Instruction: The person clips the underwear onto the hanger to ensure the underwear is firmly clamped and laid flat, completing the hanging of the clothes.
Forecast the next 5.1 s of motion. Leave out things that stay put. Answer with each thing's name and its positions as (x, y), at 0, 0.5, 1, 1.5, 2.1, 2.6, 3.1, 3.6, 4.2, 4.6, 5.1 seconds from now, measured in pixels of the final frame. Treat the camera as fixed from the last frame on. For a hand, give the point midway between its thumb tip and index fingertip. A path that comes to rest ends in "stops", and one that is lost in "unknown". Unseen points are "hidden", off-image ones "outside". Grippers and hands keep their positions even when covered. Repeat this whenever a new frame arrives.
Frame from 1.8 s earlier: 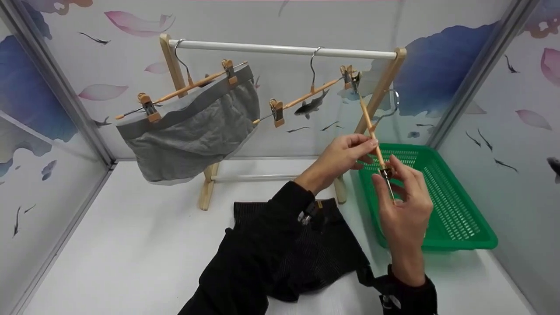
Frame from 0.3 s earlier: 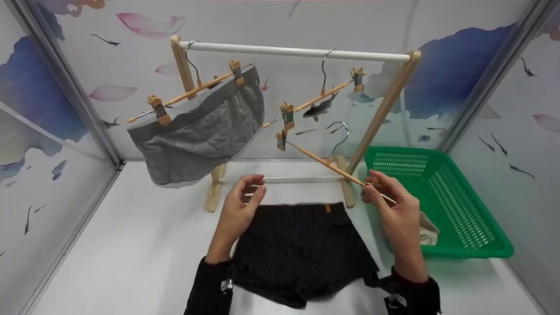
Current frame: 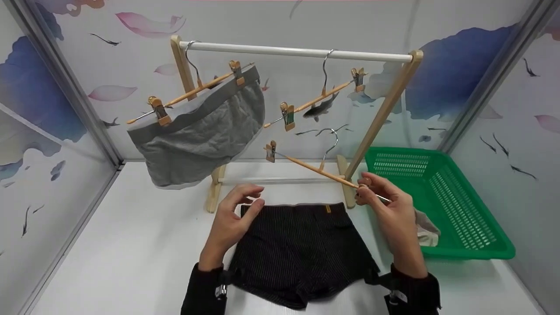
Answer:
wooden clip hanger: (320, 172) (311, 185) (306, 195) (305, 191) (303, 182) (300, 182) (300, 187) (298, 195) (297, 199) stops
left hand: (267, 196) (250, 187) (246, 185) (250, 191) (251, 187) (251, 187) (259, 193) (261, 199) (262, 206) stops
right hand: (364, 182) (359, 187) (355, 190) (357, 186) (359, 176) (347, 182) (343, 188) (338, 195) (335, 199) stops

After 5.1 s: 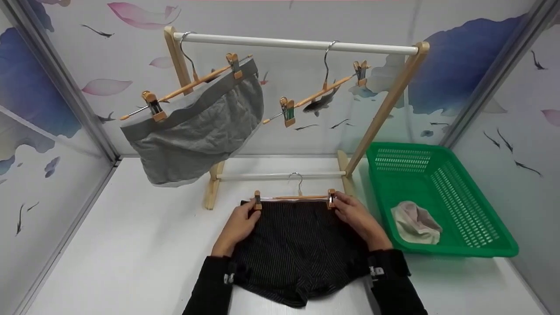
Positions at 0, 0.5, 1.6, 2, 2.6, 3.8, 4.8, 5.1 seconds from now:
left hand: (262, 204) (262, 205) (255, 206) (249, 202) (253, 204) (259, 207) stops
right hand: (338, 196) (337, 195) (261, 195) (263, 202) (259, 196) (261, 195) stops

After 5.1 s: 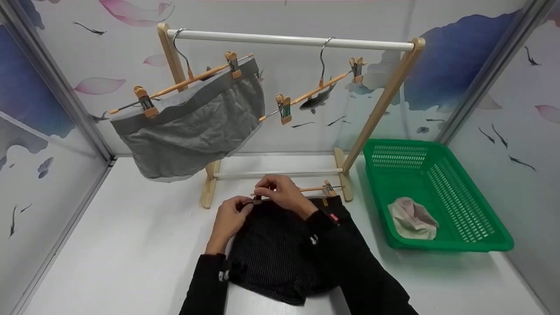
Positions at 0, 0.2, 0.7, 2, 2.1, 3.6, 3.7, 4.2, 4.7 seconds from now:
wooden clip hanger: (298, 191) (298, 191) (297, 196) (287, 198) stops
left hand: (258, 203) (259, 203) (256, 202) (254, 203) (254, 203) (330, 197) (330, 196) (327, 195) (329, 191)
right hand: (261, 192) (261, 192) (257, 193) (273, 184) (288, 182) (344, 206) (343, 205) (338, 204) (329, 204)

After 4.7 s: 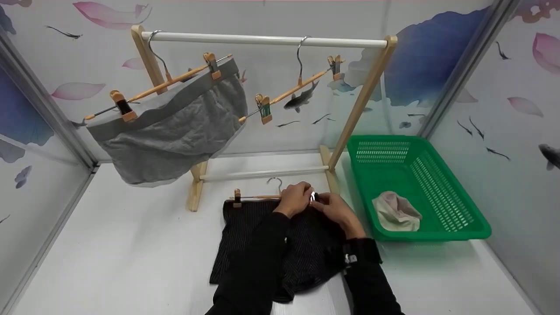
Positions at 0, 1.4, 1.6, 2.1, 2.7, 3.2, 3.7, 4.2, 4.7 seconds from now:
left hand: (315, 189) (316, 182) (314, 181) (314, 171) (313, 170) (315, 173) (314, 179) (314, 180) (313, 184)
right hand: (316, 201) (320, 192) (321, 191) (317, 189) (318, 192) (320, 186) (322, 187) (325, 189) (329, 186)

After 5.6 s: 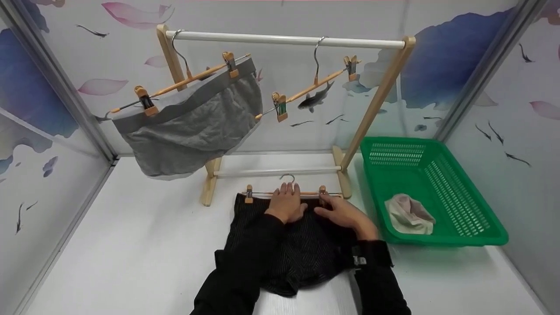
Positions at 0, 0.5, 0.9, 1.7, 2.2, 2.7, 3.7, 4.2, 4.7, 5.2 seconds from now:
wooden clip hanger: (288, 193) (288, 197) (288, 196) (290, 198) (294, 182) (304, 173) (313, 168) (330, 161) (345, 157) (342, 157)
black striped underwear: (292, 242) (292, 242) (292, 242) (292, 242) (295, 234) (300, 220) (315, 220) (329, 209) (338, 207) (337, 207)
left hand: (305, 194) (303, 195) (295, 199) (299, 195) (301, 181) (312, 171) (325, 169) (321, 181) (320, 156) (333, 151)
right hand: (321, 201) (319, 205) (320, 205) (327, 195) (339, 181) (349, 180) (351, 178) (365, 173) (375, 174) (372, 177)

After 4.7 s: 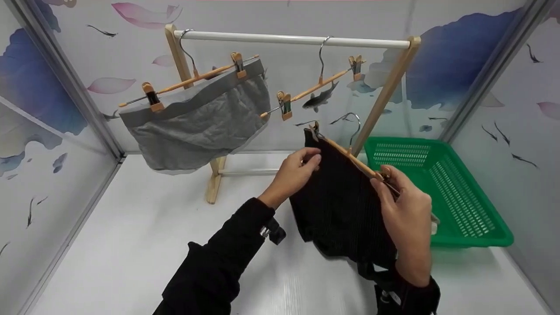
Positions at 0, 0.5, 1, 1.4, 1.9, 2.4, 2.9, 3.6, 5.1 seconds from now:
wooden clip hanger: (349, 156) (346, 156) (354, 155) (364, 147) (383, 111) (381, 98) (383, 87) (384, 92) (386, 91)
black striped underwear: (341, 206) (340, 206) (348, 208) (353, 200) (367, 167) (361, 160) (360, 151) (362, 153) (370, 125)
left hand: (324, 155) (337, 150) (349, 147) (361, 140) (381, 110) (384, 100) (383, 94) (383, 97) (386, 146)
right hand: (379, 173) (376, 176) (380, 178) (381, 177) (395, 140) (390, 119) (393, 107) (395, 107) (401, 166)

